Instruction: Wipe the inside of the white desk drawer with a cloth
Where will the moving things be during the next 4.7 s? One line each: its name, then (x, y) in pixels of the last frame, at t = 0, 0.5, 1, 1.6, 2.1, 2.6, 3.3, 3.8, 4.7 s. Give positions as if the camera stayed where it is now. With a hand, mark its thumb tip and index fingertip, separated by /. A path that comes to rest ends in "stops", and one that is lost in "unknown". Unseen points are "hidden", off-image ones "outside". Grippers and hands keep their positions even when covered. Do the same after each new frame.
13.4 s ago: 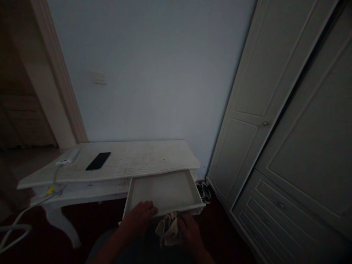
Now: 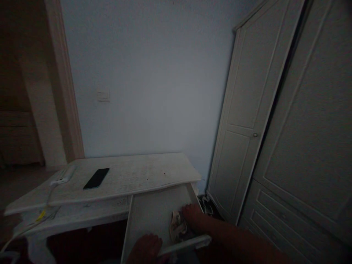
beige and grey cloth: (178, 226) (174, 195) (140, 206) (157, 235) (179, 195) (157, 213) (160, 221) (177, 200) hidden
left hand: (167, 251)/(160, 245) (168, 253)/(160, 247) (164, 253)/(161, 252) (165, 251)/(163, 242) (164, 253)/(161, 244) (152, 233)/(160, 216) (147, 228)/(158, 213) (178, 196)/(176, 192) unknown
right hand: (189, 223)/(184, 215) (178, 199)/(178, 190) (136, 213)/(140, 199) (162, 246)/(158, 241) (181, 201)/(181, 193) unknown

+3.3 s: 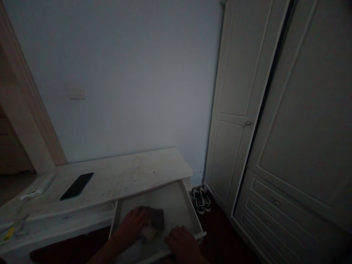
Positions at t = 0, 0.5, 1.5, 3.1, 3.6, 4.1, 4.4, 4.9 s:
beige and grey cloth: (151, 221) (169, 198) hidden (111, 228) (113, 225) (115, 222) (118, 211) (133, 246)
left hand: (137, 231)/(149, 213) (169, 193)/(168, 189) unknown
right hand: outside/(165, 243) (161, 252)/(169, 252) (164, 259)/(171, 249) (168, 256)/(171, 245) (167, 253)/(172, 243) (163, 256)/(172, 243) (163, 256)/(172, 243) (165, 255)/(171, 247)

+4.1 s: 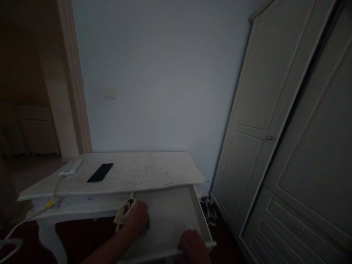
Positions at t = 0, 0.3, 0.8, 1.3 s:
beige and grey cloth: (128, 213) (132, 203) (142, 239) (182, 239)
left hand: (143, 214)/(148, 215) (145, 203)/(149, 200) (148, 250)/(144, 240) (179, 260)/(180, 234)
right hand: (170, 257)/(180, 247) (170, 257)/(179, 246) (173, 256)/(179, 251) (186, 255)/(189, 241)

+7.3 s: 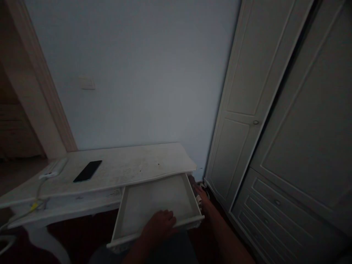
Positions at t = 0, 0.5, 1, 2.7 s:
beige and grey cloth: hidden (208, 211) (193, 199) (177, 217)
left hand: (174, 232)/(173, 225) (174, 232)/(174, 224) (159, 227)/(157, 229) (123, 219)/(121, 206)

